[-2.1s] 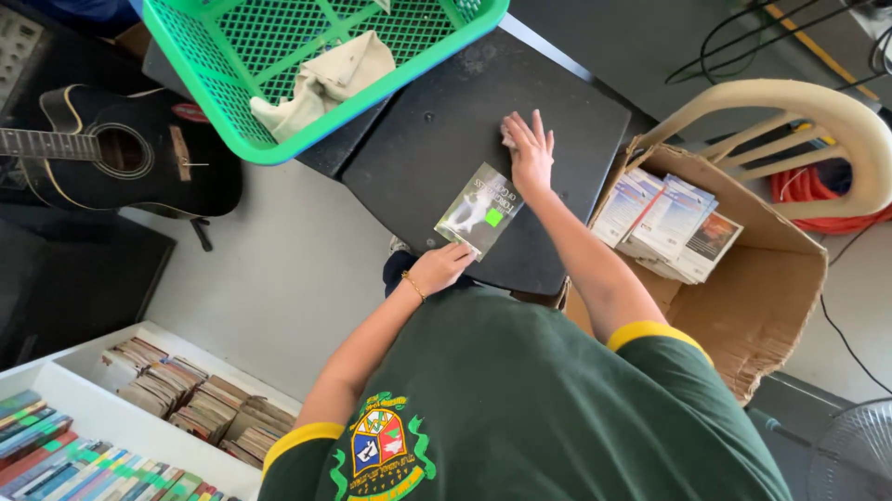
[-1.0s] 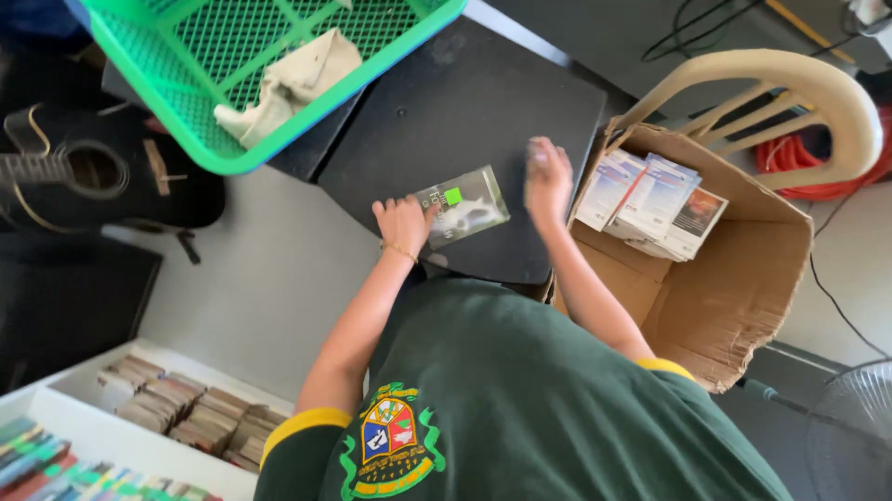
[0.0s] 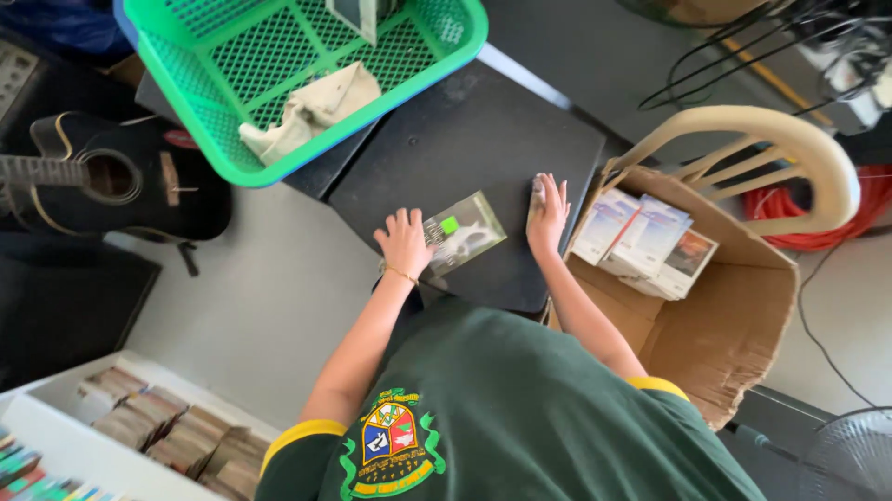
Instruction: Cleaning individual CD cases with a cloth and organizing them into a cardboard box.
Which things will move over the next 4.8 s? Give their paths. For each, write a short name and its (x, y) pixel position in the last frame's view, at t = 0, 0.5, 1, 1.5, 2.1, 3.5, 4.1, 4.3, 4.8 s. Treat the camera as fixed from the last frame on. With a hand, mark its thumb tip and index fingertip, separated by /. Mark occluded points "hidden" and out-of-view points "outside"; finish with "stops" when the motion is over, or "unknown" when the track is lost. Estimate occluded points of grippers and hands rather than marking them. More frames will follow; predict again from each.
green-covered booklet with orange picture on back: (459, 234) (465, 218) (453, 191) (403, 190) (478, 163) (688, 262) (726, 252) stops
black-covered booklet with white and blue back: (354, 15) (354, 15) (354, 15) (354, 15) (354, 15) (354, 15) (354, 15) (354, 15) (417, 23)
folded plaid cloth: (538, 192) (535, 212) (505, 174) (469, 167) (530, 191) (645, 301) (643, 269) (617, 190) (433, 67)
left hand: (432, 252)/(416, 216) (458, 214)/(460, 190) (428, 202)/(450, 190) (386, 192)/(396, 180) (460, 169)/(451, 147) (698, 292)/(701, 293) (631, 285)/(629, 264) (604, 217)/(602, 181) (424, 135)/(425, 114)
right hand: (541, 204)/(540, 174) (541, 222)/(536, 197) (514, 190)/(499, 163) (484, 181)/(477, 139) (530, 198)/(524, 178) (664, 280)/(656, 291) (660, 279)/(702, 253) (633, 204)/(673, 179) (432, 27)/(462, 25)

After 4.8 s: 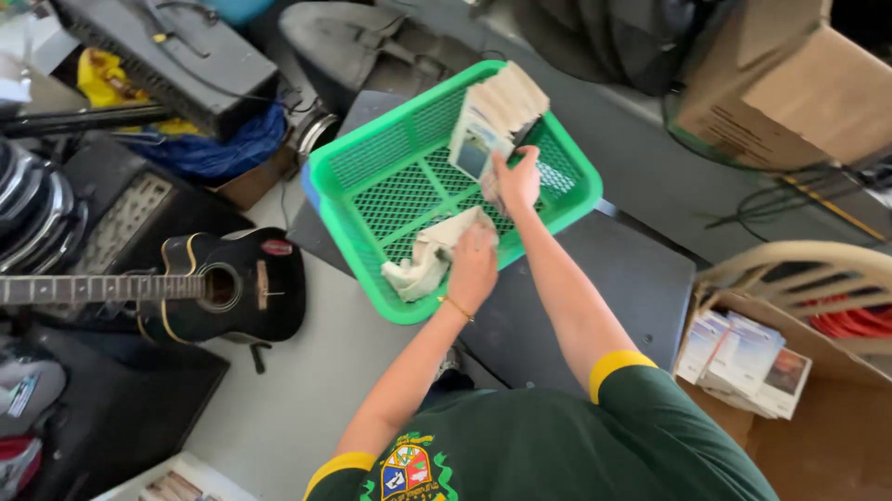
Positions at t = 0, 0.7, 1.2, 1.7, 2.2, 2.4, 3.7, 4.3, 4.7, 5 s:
black-covered booklet with white and blue back: (477, 147) (544, 282) (545, 287) (536, 293) (544, 299) (538, 294) (556, 305) (543, 312) (537, 303) (533, 308)
folded plaid cloth: (493, 185) (570, 327) (515, 298) (512, 300) (620, 271) (619, 269) (643, 257) (570, 263) (611, 272) (629, 325)
left hand: (491, 248)/(494, 230) (524, 283)/(509, 245) (513, 319)/(498, 278) (503, 322)/(501, 292) (542, 325)/(544, 313) (523, 313)/(526, 287) (552, 338)/(562, 330) (533, 358)/(548, 346) (542, 334)/(547, 327) (548, 321)/(556, 305)
right hand: (495, 155)/(519, 153) (573, 294)/(573, 288) (516, 307)/(509, 305) (525, 306)/(506, 299) (627, 276)/(628, 252) (622, 265)/(643, 243) (651, 258)/(656, 238) (587, 267)/(567, 270) (619, 279)/(612, 255) (640, 330)/(638, 307)

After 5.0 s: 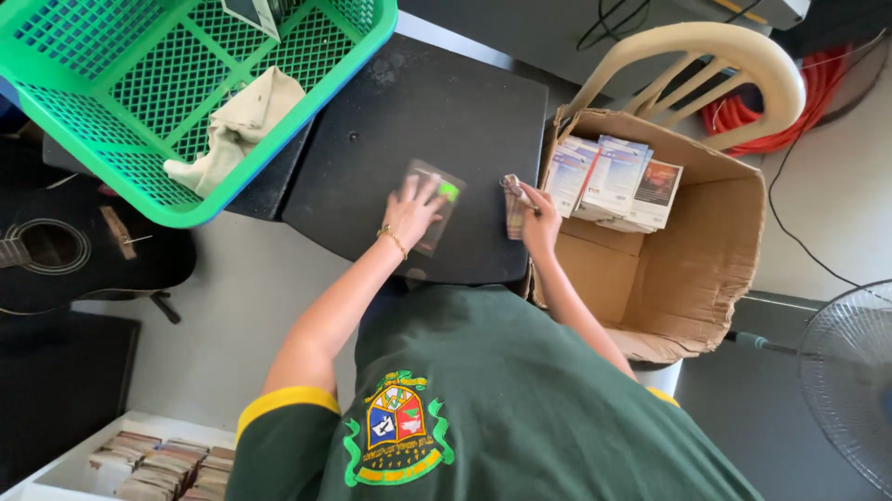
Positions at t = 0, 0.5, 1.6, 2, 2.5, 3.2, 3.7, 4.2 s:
black-covered booklet with white and blue back: (428, 207) (405, 248) (415, 229) (409, 254) (373, 174) (400, 150) (527, 162) (678, 198)
folded plaid cloth: (514, 206) (457, 170) (434, 184) (402, 206) (429, 135) (452, 160) (623, 183) (680, 247)
left hand: (440, 219)/(445, 200) (401, 235)/(395, 211) (400, 248)/(382, 232) (414, 248)/(417, 231) (350, 175)/(367, 161) (378, 151)/(380, 122) (506, 139)/(488, 114) (684, 184)/(656, 162)
right hand: (526, 209)/(520, 184) (470, 171)/(456, 146) (444, 192)/(432, 182) (425, 214)/(399, 202) (448, 153)/(426, 138) (469, 182)/(455, 156) (628, 186)/(647, 172) (690, 234)/(698, 225)

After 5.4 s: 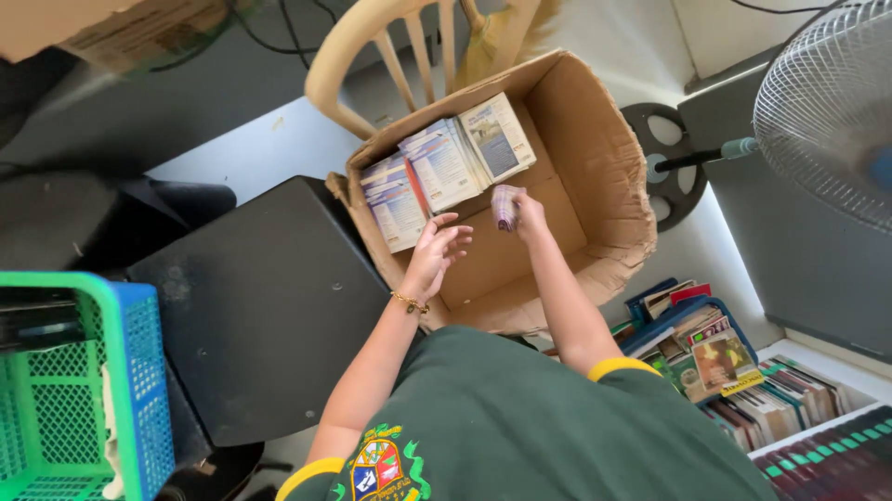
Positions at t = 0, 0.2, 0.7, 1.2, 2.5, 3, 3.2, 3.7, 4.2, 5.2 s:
white booklet with blue panel: (13, 387) (13, 387) (13, 387) (32, 355) (314, 344) (315, 351) (315, 342) (323, 341) (319, 349) (309, 358)
folded plaid cloth: (505, 206) (483, 220) (160, 364) (105, 354) (281, 420) (257, 320) (292, 404) (295, 413) (323, 309) (248, 425)
left hand: (454, 229)/(454, 216) (415, 257)/(416, 243) (107, 430)/(85, 426) (119, 456)/(108, 451) (333, 406)/(334, 388) (327, 408)/(329, 386) (331, 402)/(334, 386) (340, 401)/(341, 386) (306, 325)/(303, 309) (314, 397)/(325, 404)
right hand: (510, 193)/(512, 194) (490, 214)/(490, 197) (123, 326)/(129, 344) (60, 341)/(69, 334) (299, 406)/(269, 421) (279, 312)/(245, 319) (305, 403)/(280, 416) (305, 409)/(286, 423) (335, 305)/(302, 294) (258, 427)/(263, 429)

